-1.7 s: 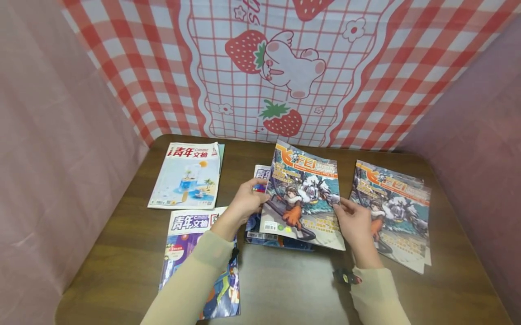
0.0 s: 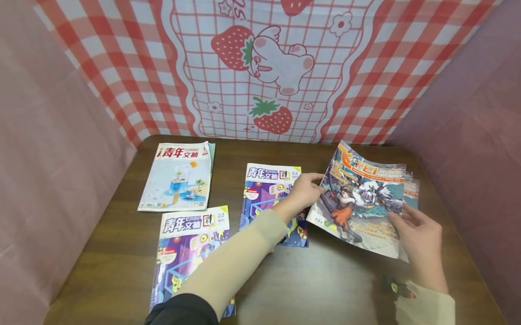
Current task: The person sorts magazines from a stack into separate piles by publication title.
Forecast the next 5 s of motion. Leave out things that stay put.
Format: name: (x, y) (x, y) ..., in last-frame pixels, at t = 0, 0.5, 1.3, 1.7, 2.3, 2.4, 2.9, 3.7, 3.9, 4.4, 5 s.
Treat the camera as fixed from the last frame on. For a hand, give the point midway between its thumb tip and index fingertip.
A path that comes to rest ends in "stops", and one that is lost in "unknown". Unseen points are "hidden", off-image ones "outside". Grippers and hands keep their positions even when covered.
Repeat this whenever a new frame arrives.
magazine with orange title and anime cover: (361, 201) (376, 206) (383, 210) (381, 211) stops
left hand: (328, 183) (343, 185) (349, 191) (345, 196) (334, 184) (331, 181) (298, 170) (230, 183) (227, 188) (227, 191) (239, 181)
right hand: (398, 207) (411, 211) (417, 218) (417, 222) (419, 225) (419, 224) (390, 203) (343, 199) (337, 203) (332, 211) (326, 214)

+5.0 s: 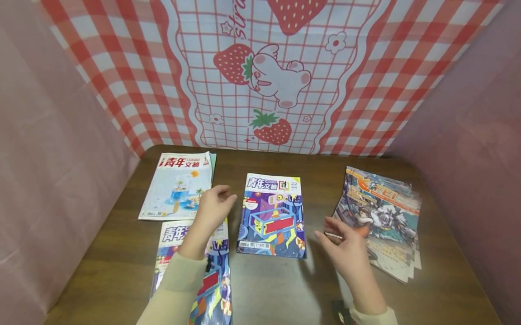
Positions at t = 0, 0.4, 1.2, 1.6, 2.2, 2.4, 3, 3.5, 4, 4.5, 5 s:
left hand: (238, 190) (243, 185) (251, 177) (252, 178) (253, 177) (252, 177) (251, 178) (252, 179) (254, 174) (250, 172) (245, 172)
right hand: (324, 225) (323, 227) (314, 238) (309, 245) (304, 249) (303, 250) (304, 249) (304, 249) (307, 240) (304, 234) (298, 232)

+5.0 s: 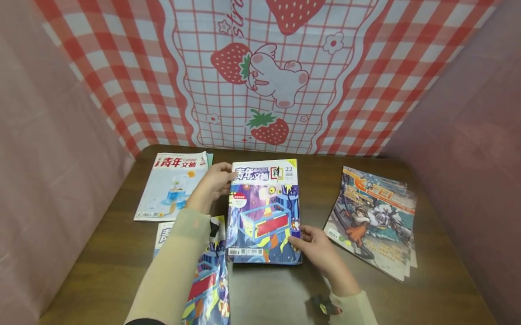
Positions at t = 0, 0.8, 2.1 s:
purple illustrated magazine bundle: (264, 211) (235, 243) hidden
left hand: (242, 172) (212, 199) unknown
right hand: (295, 232) (275, 267) unknown

